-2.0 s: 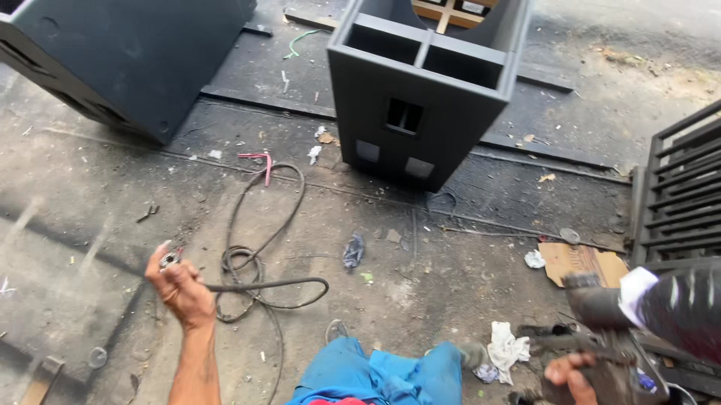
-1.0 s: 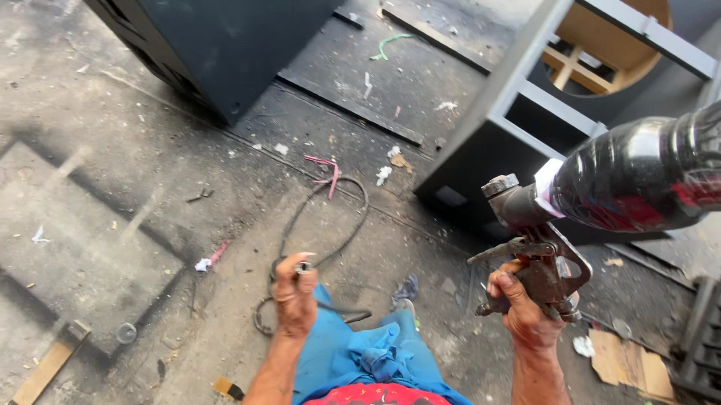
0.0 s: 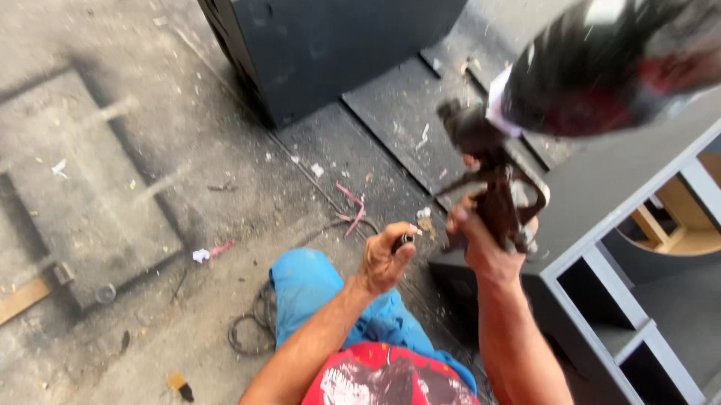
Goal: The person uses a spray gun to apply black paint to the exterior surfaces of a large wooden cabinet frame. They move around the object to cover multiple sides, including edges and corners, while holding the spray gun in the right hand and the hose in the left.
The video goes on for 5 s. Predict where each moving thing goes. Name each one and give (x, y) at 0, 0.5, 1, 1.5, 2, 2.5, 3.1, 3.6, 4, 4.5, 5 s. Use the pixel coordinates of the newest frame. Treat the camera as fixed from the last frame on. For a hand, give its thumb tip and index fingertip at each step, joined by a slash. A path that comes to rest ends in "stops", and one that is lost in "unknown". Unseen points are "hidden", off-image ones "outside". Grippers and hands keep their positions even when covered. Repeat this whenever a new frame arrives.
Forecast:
spray gun with plastic bottle hopper: (490, 133) (453, 42) (542, 113) (497, 107) (541, 69) (395, 138) (341, 156) (350, 151) (395, 119) (446, 86) (484, 60)
long dark rubber air hose: (259, 315) (261, 247) (302, 182) (335, 181) (339, 194) (351, 171) (328, 178) (342, 168) (382, 135) (426, 103) (458, 79)
left hand: (410, 248)/(413, 232) (408, 197)/(409, 185) (439, 206)/(443, 203) (431, 212)/(425, 212) (361, 218)/(362, 232) (355, 183)/(360, 183) (331, 188)/(338, 191) (346, 178)/(351, 183) (385, 143)/(388, 151) (426, 114)/(427, 122) (458, 90)/(458, 97)
right hand: (452, 206)/(470, 198) (415, 123)/(429, 112) (481, 156)/(495, 141) (465, 138)/(475, 131) (508, 88)/(522, 77) (401, 165)/(396, 154) (353, 179)/(348, 173) (361, 171)/(360, 165) (404, 140)/(401, 133) (448, 106)/(448, 100) (481, 84)/(484, 76)

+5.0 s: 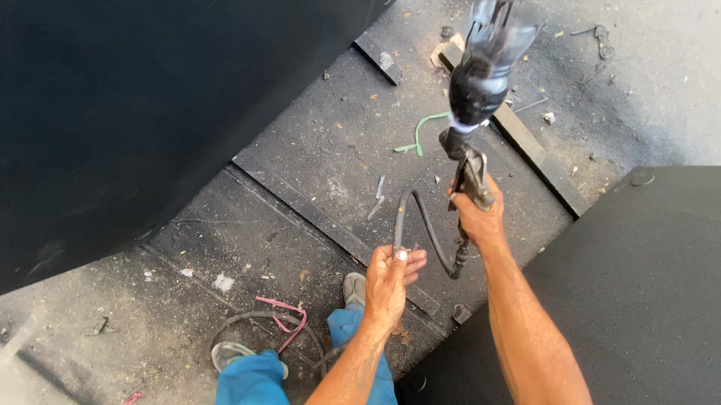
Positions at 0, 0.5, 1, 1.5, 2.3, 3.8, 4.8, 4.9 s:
spray gun with plastic bottle hopper: (458, 139) (461, 154) (333, 272) (246, 343) (337, 255) (225, 375) (515, 115) (531, 97)
long dark rubber air hose: (402, 208) (388, 229) (302, 329) (266, 367) (328, 298) (283, 379) (495, 173) (509, 160)
left hand: (401, 251)/(406, 248) (390, 277)/(395, 275) (311, 368)/(320, 359) (277, 401)/(289, 391) (331, 329)/(339, 327) (296, 404)/(303, 395) (502, 210)/(499, 212) (513, 195)/(510, 196)
right hand: (454, 197)/(461, 178) (455, 209)/(463, 185) (357, 321)/(350, 312) (290, 377)/(280, 372) (361, 308)/(354, 297) outside (530, 171)/(527, 150) (542, 153)/(539, 138)

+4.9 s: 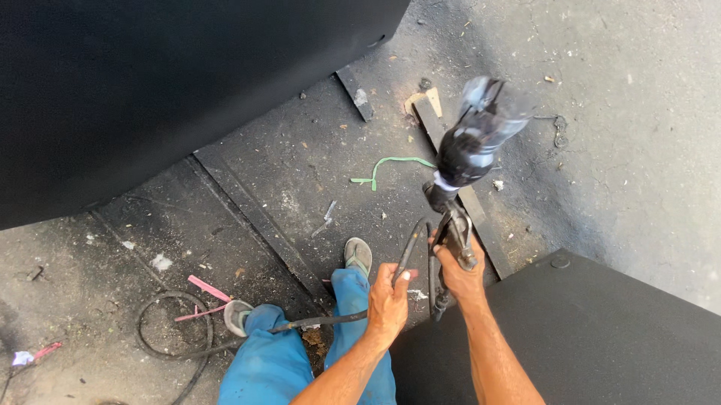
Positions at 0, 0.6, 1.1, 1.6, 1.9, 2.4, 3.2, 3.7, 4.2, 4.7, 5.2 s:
spray gun with plastic bottle hopper: (442, 195) (409, 215) (196, 323) (93, 376) (198, 313) (384, 223) (449, 212) (197, 380) outside (321, 349) (544, 293)
long dark rubber air hose: (411, 242) (364, 260) (198, 344) (135, 375) (203, 335) (356, 257) (389, 248) (199, 358) outside (307, 333) (477, 300)
left hand: (404, 274)/(404, 272) (360, 288)/(364, 284) (203, 371)/(211, 364) (151, 403)/(156, 394) (213, 364)/(223, 357) (354, 287)/(353, 282) (386, 281)/(386, 272) (205, 378)/(212, 372) outside (314, 363)/(320, 342) (468, 335)/(459, 312)
right hand: (436, 246)/(439, 231) (403, 275)/(410, 256) (224, 372)/(214, 360) outside (235, 368)/(227, 350) (391, 288)/(387, 269) (437, 278)/(450, 259) outside outside outside/(343, 399) (500, 364)/(517, 352)

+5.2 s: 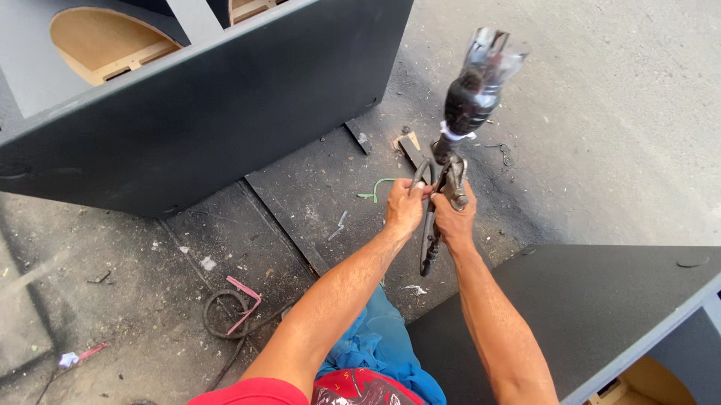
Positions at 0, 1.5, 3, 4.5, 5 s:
spray gun with plastic bottle hopper: (445, 146) (193, 253) (366, 173) (376, 135) (511, 71)
long dark rubber air hose: (422, 169) (203, 275) (340, 198) (357, 178) (430, 153)
left hand: (420, 185)/(417, 184) (214, 287)/(219, 282) (339, 225)/(342, 221) (350, 215)/(350, 215) (418, 191)/(410, 193)
right hand: (437, 196)/(443, 185) (239, 295)/(229, 285) (378, 233)/(379, 213) (387, 201)/(389, 182) (492, 140)/(502, 128)

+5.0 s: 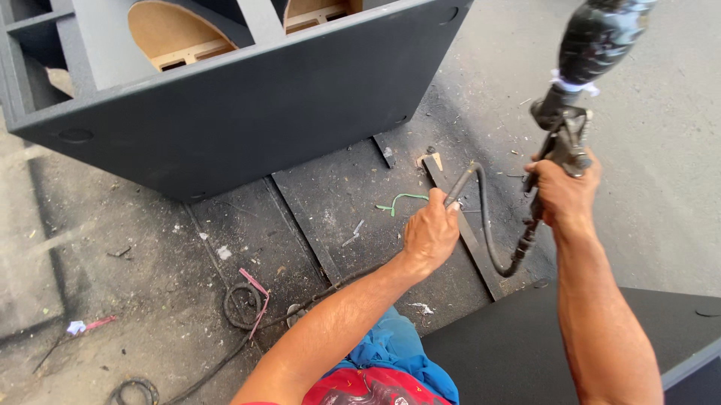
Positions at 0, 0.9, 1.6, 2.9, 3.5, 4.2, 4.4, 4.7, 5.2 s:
spray gun with plastic bottle hopper: (558, 104) (198, 207) (196, 157) (511, 67) (177, 188) (301, 181) (397, 155) (497, 124) (579, 91)
long dark rubber air hose: (470, 170) (220, 252) (237, 217) (429, 163) (221, 238) (310, 222) (371, 206) (437, 186) (470, 170)
left hand: (454, 205)/(446, 206) (188, 306)/(197, 299) (207, 270)/(214, 261) (396, 199)/(389, 200) (190, 292)/(197, 283) (287, 262)/(281, 256) (345, 241)/(342, 235) (405, 216)/(400, 215) (435, 205)/(430, 202)
right hand: (532, 165)/(543, 155) (252, 271)/(241, 246) (256, 230)/(242, 208) (504, 144)/(515, 126) (246, 251)/(233, 236) (346, 242)/(337, 233) (418, 220)/(412, 201) (496, 189)/(499, 170) (552, 157)/(568, 141)

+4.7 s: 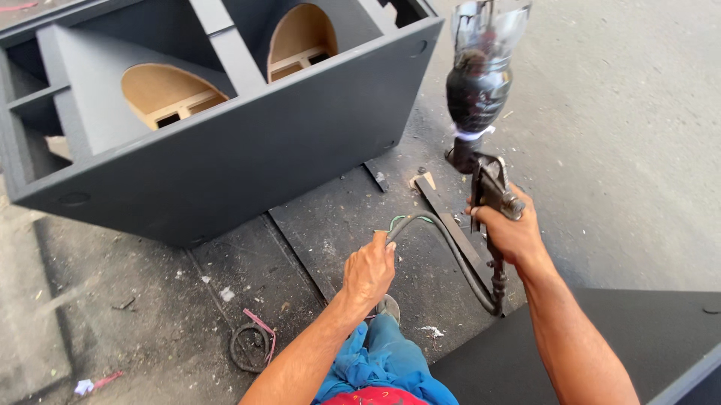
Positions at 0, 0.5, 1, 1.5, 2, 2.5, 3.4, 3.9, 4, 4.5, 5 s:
spray gun with plastic bottle hopper: (466, 152) (538, 114) (466, 116) (592, 39) (308, 110) outside (518, 56) (459, 93) (406, 113) (112, 252) (329, 158)
long dark rubber air hose: (419, 215) (448, 196) (434, 200) (465, 177) (300, 219) (145, 279) (424, 186) (373, 209) (342, 219) (199, 280) (324, 233)
left hand: (390, 247)/(387, 246) (419, 234)/(414, 231) (398, 245)/(391, 241) (420, 230)/(411, 224) (270, 267)/(270, 264) (143, 326)/(151, 322) (387, 230)/(382, 228) (351, 240)/(347, 242) (322, 250)/(323, 255) (183, 336)/(188, 332) (300, 277)/(303, 280)
right hand: (474, 214)/(474, 194) (523, 177)/(535, 161) (496, 188)/(492, 166) (582, 119)/(599, 108) (364, 186)/(371, 170) (119, 273)/(105, 262) (523, 137)/(530, 123) (477, 169)/(476, 152) (440, 186)/(432, 169) (205, 293)/(193, 285) (371, 223)/(367, 209)

